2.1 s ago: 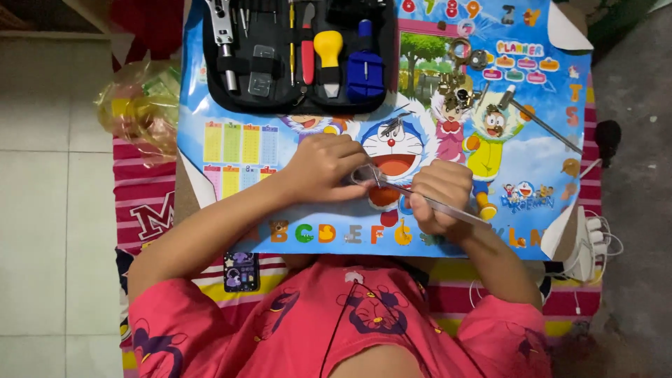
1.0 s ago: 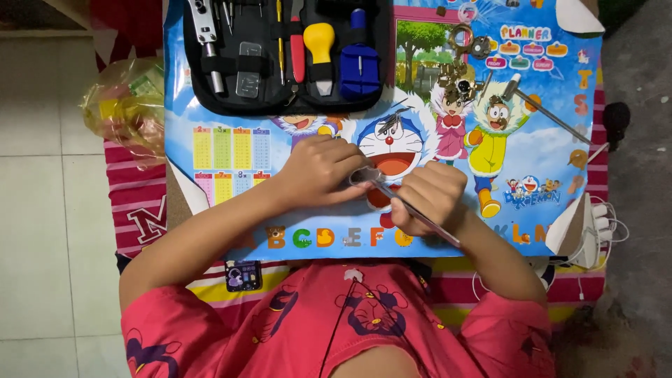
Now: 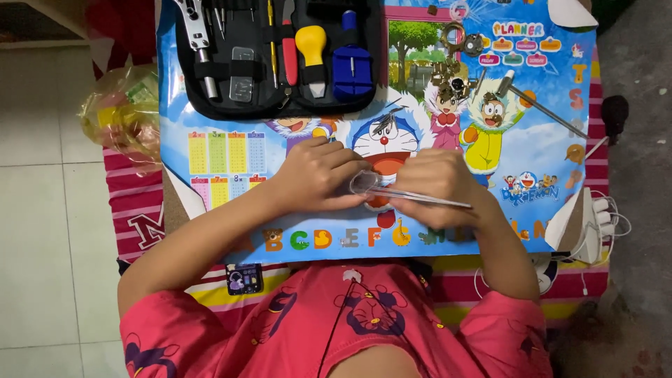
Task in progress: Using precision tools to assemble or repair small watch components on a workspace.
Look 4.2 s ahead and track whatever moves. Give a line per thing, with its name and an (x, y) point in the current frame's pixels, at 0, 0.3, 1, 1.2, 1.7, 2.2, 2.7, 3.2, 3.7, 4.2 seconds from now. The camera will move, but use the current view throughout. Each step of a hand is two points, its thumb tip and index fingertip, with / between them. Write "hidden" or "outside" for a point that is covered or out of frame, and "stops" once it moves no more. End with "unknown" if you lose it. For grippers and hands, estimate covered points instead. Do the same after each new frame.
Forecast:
metal tweezers: (420, 196) (418, 192) (417, 197) (421, 200) (454, 187) (454, 164) (456, 165) (436, 158) (428, 160) (431, 156)
small clear round plastic container: (364, 183) (374, 181) (379, 187) (377, 189) (371, 193) (365, 189) (364, 188) (366, 188) (360, 190) (361, 190)
left hand: (373, 199)/(367, 170) (374, 203)/(369, 168) (373, 203)/(367, 171) (374, 203)/(373, 169) (374, 210)/(381, 184) (374, 207)/(380, 181) (374, 206)/(378, 184) (375, 204)/(384, 182) (368, 208)/(378, 188) (367, 211)/(375, 189)
right hand: (386, 197)/(403, 200) (388, 182)/(395, 180) (387, 189)/(404, 194) (393, 188)/(411, 196) (434, 192)/(426, 192) (430, 156)/(453, 164) (426, 163)/(456, 174) (413, 167)/(437, 170) (417, 174)/(438, 178) (417, 173)/(437, 174)

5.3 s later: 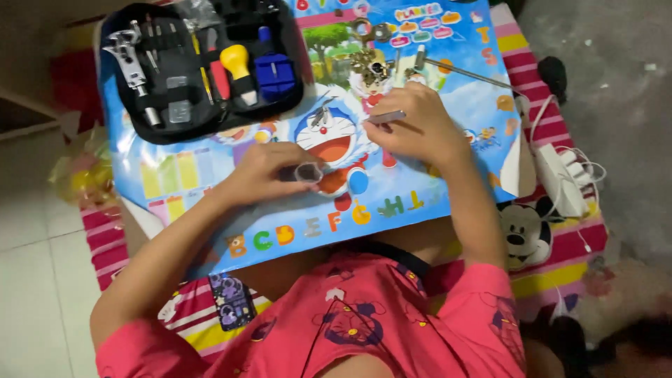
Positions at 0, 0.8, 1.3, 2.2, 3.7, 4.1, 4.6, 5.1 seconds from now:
metal tweezers: (382, 118) (361, 116) (361, 115) (382, 145) (367, 86) (370, 98) (364, 89) (357, 83)
small clear round plastic container: (308, 173) (315, 174) (315, 175) (308, 170) (296, 157) (285, 135) stops
left hand: (315, 187)/(317, 169) (318, 189)/(315, 171) (318, 189)/(313, 173) (314, 184)/(317, 167) (304, 157)/(303, 156) (298, 138)/(298, 129) (298, 133)/(298, 119) (299, 134)/(299, 121)
right hand: (364, 118)/(391, 133) (344, 116)/(362, 129) (343, 113)/(362, 133) (341, 157)/(361, 178) (340, 92)/(369, 102) (341, 98)/(354, 104) (341, 93)/(354, 97) (337, 85)/(363, 95)

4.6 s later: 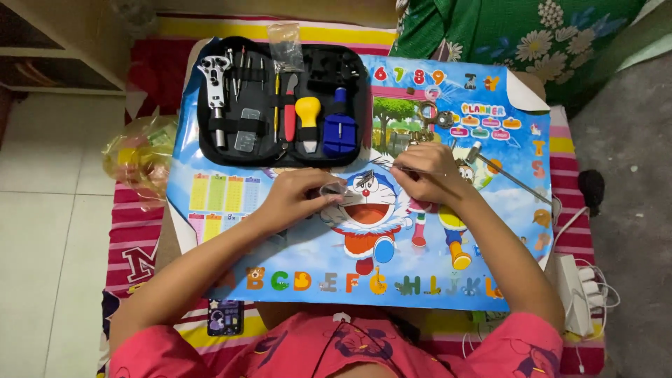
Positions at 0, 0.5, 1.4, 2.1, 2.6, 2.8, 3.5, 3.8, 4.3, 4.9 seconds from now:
metal tweezers: (412, 170) (407, 164) (390, 203) (414, 165) (409, 171) (411, 171) (424, 183) (408, 198) (361, 187) (253, 163)
small clear round plastic container: (333, 190) (332, 192) (338, 201) (337, 202) (336, 201) (336, 201) (335, 200) (336, 202) (351, 268) (224, 324)
left hand: (342, 196)/(345, 182) (342, 197)/(345, 184) (347, 207)/(348, 193) (344, 210)/(347, 195) (343, 209)/(347, 195) (345, 209)/(348, 194) (343, 208)/(346, 196) (345, 210)/(346, 198) (354, 272)/(353, 262) (231, 334)/(238, 310)
right hand: (389, 167)/(400, 173) (389, 160)/(409, 176) (357, 198)/(377, 214) (390, 169)/(412, 181) (387, 168)/(411, 180) (388, 168)/(410, 181) (383, 182)/(398, 202) (375, 199)/(393, 213) (338, 178)/(339, 168) (240, 169)/(236, 164)

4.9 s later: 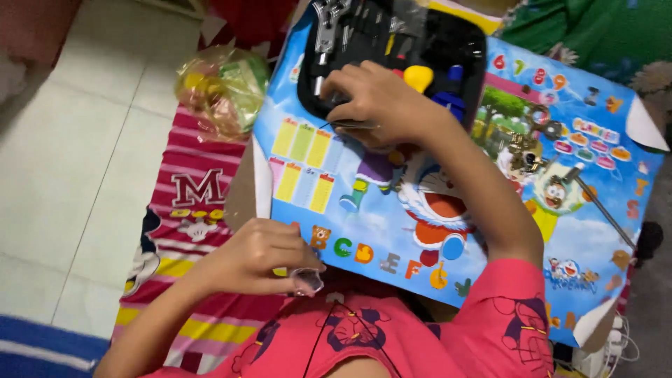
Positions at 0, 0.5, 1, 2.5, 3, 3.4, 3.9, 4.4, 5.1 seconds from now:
metal tweezers: (352, 124) (383, 120) (528, 246) (550, 152) (564, 162) (525, 220) (540, 171) (540, 161) (532, 214)
small clear round plastic container: (306, 280) (330, 241) (453, 213) (437, 214) (436, 214) (437, 214) (435, 215) (438, 214) (439, 202)
left hand: (314, 293)/(319, 271) (337, 265)/(343, 247) (457, 234)/(463, 219) (448, 230)/(443, 217) (443, 228)/(440, 216) (442, 229)/(442, 215) (440, 229)/(441, 216) (443, 229)/(446, 216) (445, 217)/(446, 203)
right hand: (337, 127)/(334, 121) (355, 128)/(357, 131) (491, 229)/(486, 228) (524, 149)/(529, 151) (525, 153)/(525, 164) (479, 210)/(474, 217) (525, 173)/(528, 173) (516, 164)/(528, 167) (483, 207)/(475, 207)

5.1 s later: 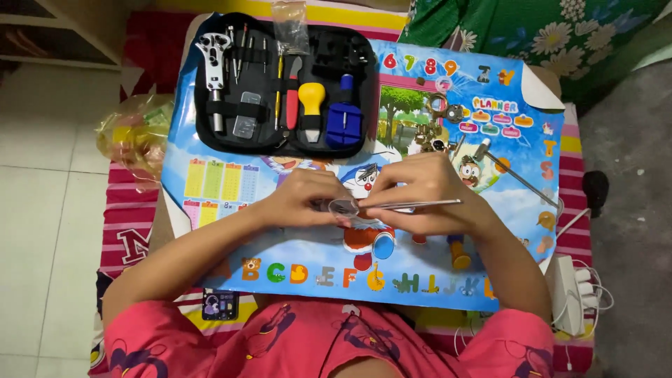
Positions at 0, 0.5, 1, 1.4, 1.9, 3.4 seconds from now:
metal tweezers: (410, 205) (429, 151) (411, 147) (423, 181) (415, 154) (417, 192)
right hand: (366, 208)/(360, 209) (406, 156)/(409, 152) (396, 147)/(411, 156) (376, 191)/(383, 201) (389, 153)/(388, 153) (383, 200)/(373, 196)

